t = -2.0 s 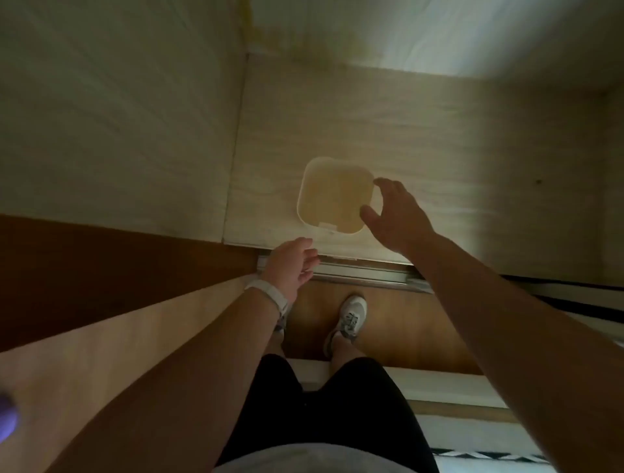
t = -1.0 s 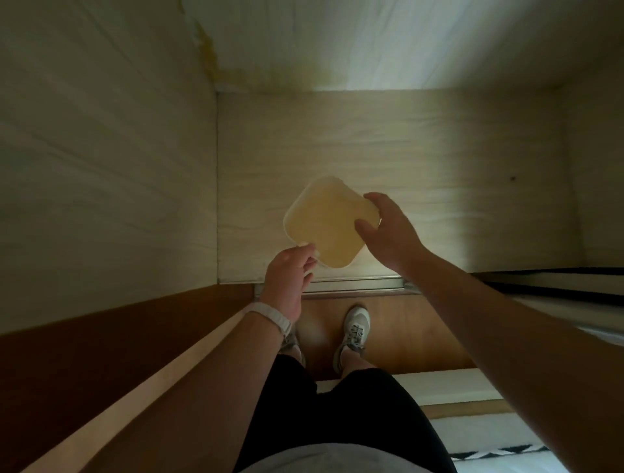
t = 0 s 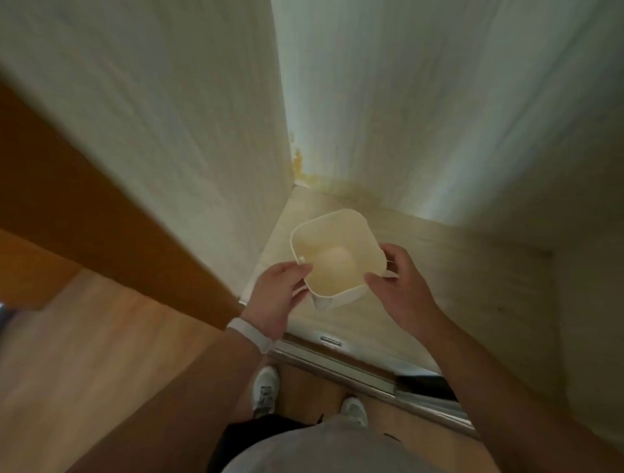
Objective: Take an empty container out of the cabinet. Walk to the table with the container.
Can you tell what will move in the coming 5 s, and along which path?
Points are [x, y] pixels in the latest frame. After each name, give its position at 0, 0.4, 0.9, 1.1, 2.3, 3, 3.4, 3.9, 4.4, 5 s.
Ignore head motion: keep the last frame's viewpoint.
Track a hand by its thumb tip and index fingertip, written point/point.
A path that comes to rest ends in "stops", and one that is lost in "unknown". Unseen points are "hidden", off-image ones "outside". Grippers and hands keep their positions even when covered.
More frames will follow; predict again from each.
cream square plastic container: [337, 256] [260, 308] [80, 388] outside outside outside outside hidden hidden hidden
left hand: [310, 267]/[311, 267] [241, 336]/[240, 334] [57, 431]/[53, 432] outside outside outside outside unknown
right hand: [365, 273]/[374, 246] [298, 312]/[292, 281] [127, 395]/[114, 346] [42, 404]/[27, 357] outside outside outside unknown

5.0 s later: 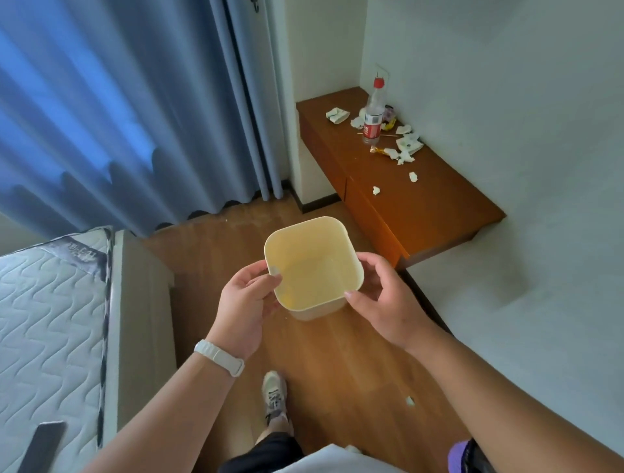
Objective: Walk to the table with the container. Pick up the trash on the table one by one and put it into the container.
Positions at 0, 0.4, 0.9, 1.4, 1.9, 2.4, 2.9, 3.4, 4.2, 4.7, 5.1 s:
cream square plastic container: [314, 266] [300, 188] [294, 149] [320, 130] [369, 123] [378, 122] [369, 121] [369, 121] [369, 122] [361, 121] [359, 121]
small white paper scrap: [413, 177] [413, 177] [413, 177] [413, 177] [413, 177] [413, 177] [411, 176] [419, 134] hidden hidden hidden
left hand: [276, 279]/[276, 267] [271, 197]/[275, 190] [270, 154]/[275, 150] [299, 135]/[301, 132] [350, 125]/[349, 123] [360, 118]/[359, 114] [352, 115]/[352, 112] [353, 114]/[351, 112] [354, 115]/[353, 112] [345, 116]/[345, 109] [343, 117]/[343, 110]
right hand: [344, 290]/[352, 255] [315, 202]/[331, 178] [301, 160]/[319, 139] [329, 137]/[346, 121] [381, 129]/[392, 117] [406, 151]/[414, 150] [408, 175]/[412, 171] [414, 133]/[417, 131] [390, 137]/[396, 134] [378, 179]/[374, 179] [387, 177]/[385, 179]

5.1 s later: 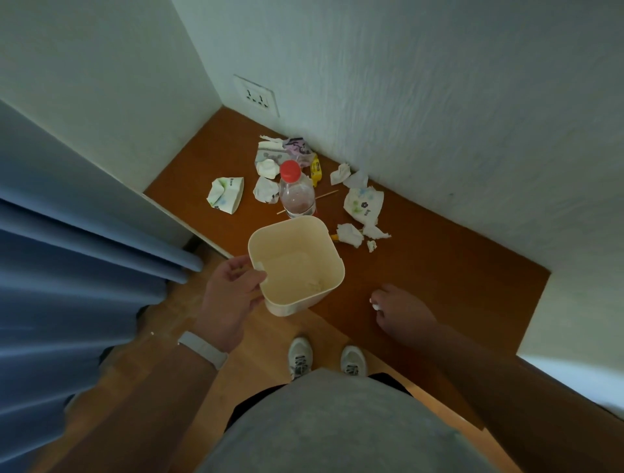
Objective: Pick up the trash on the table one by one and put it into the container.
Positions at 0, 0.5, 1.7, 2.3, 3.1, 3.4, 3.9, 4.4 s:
cream square plastic container: [295, 264] [292, 260] [269, 263] [276, 262] [278, 260] [286, 259] [284, 267] [291, 266]
small white paper scrap: [375, 306] [326, 252] hidden hidden hidden hidden hidden hidden
white paper scrap: [350, 235] hidden [346, 238] [323, 228] hidden hidden hidden hidden
narrow white paper scrap: [375, 232] [375, 232] [375, 232] [375, 232] [375, 232] [371, 236] [373, 238] [302, 258]
left hand: [263, 271]/[254, 257] [265, 267]/[255, 253] [236, 280]/[227, 270] [244, 275]/[235, 263] [245, 274]/[237, 263] [253, 275]/[245, 265] [250, 281]/[243, 270] [262, 273]/[254, 262]
right hand: [378, 307]/[373, 302] [324, 258]/[322, 247] [350, 242]/[344, 232] [325, 225]/[322, 227] [364, 240]/[365, 222] [373, 247]/[369, 236] [375, 240]/[376, 244] [308, 258]/[304, 253]

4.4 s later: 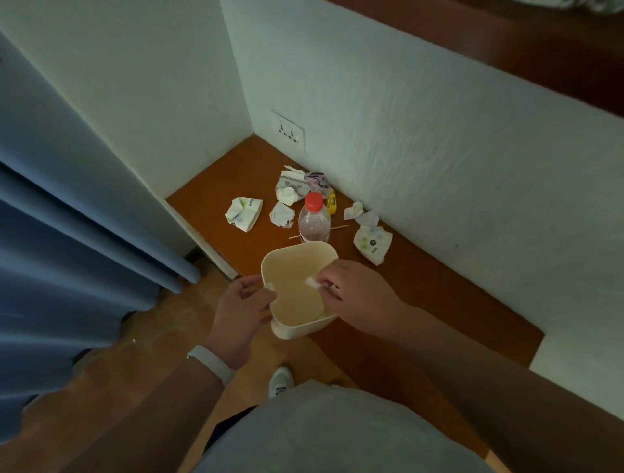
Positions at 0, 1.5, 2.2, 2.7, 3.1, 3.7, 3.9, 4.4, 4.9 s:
cream square plastic container: [300, 289] [287, 286] [272, 285] [265, 290] [269, 286] [273, 283] [272, 276] stops
orange candy wrapper: [345, 270] [345, 270] [345, 270] [337, 278] [332, 261] [300, 262] [305, 277] [279, 283] [281, 286]
left hand: [273, 292]/[266, 280] [254, 294]/[247, 282] [237, 296]/[231, 286] [232, 305]/[223, 295] [234, 296]/[229, 286] [243, 288]/[237, 277] [244, 283]/[237, 272] [238, 285]/[231, 275] [239, 288]/[231, 279]
right hand: [320, 284]/[316, 278] [336, 270]/[336, 266] [333, 278]/[333, 263] [345, 281]/[344, 274] [334, 271]/[336, 264] [297, 270]/[300, 259] [301, 278]/[303, 272] [350, 259]/[353, 237] [370, 257]/[371, 245]

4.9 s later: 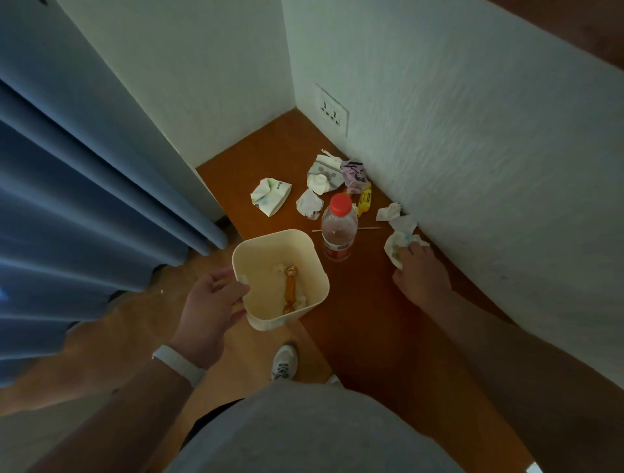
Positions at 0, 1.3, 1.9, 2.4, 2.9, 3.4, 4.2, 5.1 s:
cream square plastic container: [281, 278] [246, 271] [239, 247] [257, 243] [264, 237] [245, 238] [268, 207] [254, 211]
orange candy wrapper: [290, 290] [249, 293] hidden hidden hidden hidden hidden hidden
flower-printed white tissue wrapper: [402, 247] [250, 272] [230, 256] [254, 250] [257, 243] [239, 249] [261, 219] [244, 223]
white paper scrap: hidden [384, 287] [384, 287] [391, 277] [325, 257] [241, 239] [269, 203] [250, 207]
clear plastic bottle with red cap: [338, 227] [338, 227] [338, 227] [338, 227] [338, 227] [338, 227] [342, 247] [335, 205]
left hand: [245, 284]/[240, 271] [218, 272]/[217, 256] [206, 248]/[202, 235] [223, 246]/[222, 233] [230, 238]/[228, 224] [217, 240]/[216, 225] [237, 206]/[234, 195] [220, 211]/[220, 197]
right hand: [396, 269]/[401, 256] [259, 271]/[262, 256] [369, 293]/[383, 278] [389, 289]/[394, 276] [331, 260]/[327, 256] [254, 252]/[257, 240] [360, 218]/[370, 204] [341, 163]/[388, 134]

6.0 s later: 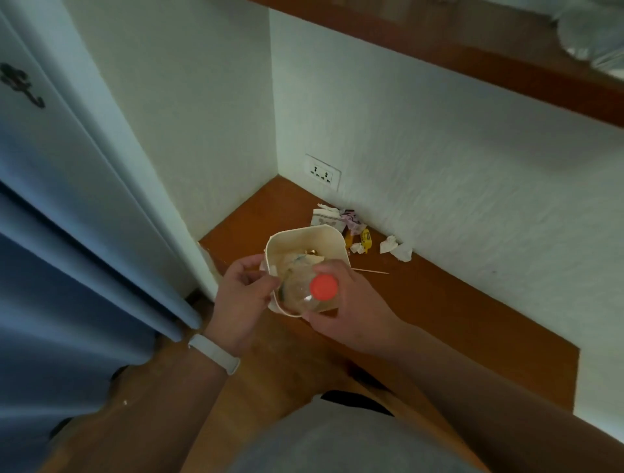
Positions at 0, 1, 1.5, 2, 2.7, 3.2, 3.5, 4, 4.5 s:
cream square plastic container: [306, 265] [327, 236] [329, 242] [330, 246] [327, 242] [320, 249] [321, 251] [314, 244] [320, 241]
clear plastic bottle with red cap: [307, 286] [336, 255] [337, 261] [338, 264] [336, 262] [330, 269] [331, 270] [325, 263] [330, 261]
grayish-white paper scrap: [403, 253] [401, 250] [395, 261] [383, 223] [332, 236] [327, 242] [327, 243] [322, 236] hidden
folded white paper scrap: [388, 245] [388, 245] [388, 245] hidden hidden [383, 245] [384, 254] [379, 243] [333, 220]
left hand: [282, 276]/[269, 257] [303, 245]/[293, 229] [303, 254]/[300, 238] [308, 253]/[296, 239] [301, 250]/[295, 235] [293, 260]/[287, 243] [295, 261]/[287, 245] [289, 251]/[279, 237] [295, 244]/[290, 229]
right hand: [302, 312]/[309, 267] [401, 258]/[399, 244] [399, 260]/[399, 258] [389, 221]/[386, 220] [374, 214]/[371, 215] [387, 258]/[385, 243] [389, 256]/[388, 250] [387, 241]/[387, 241] [345, 213]/[341, 211]

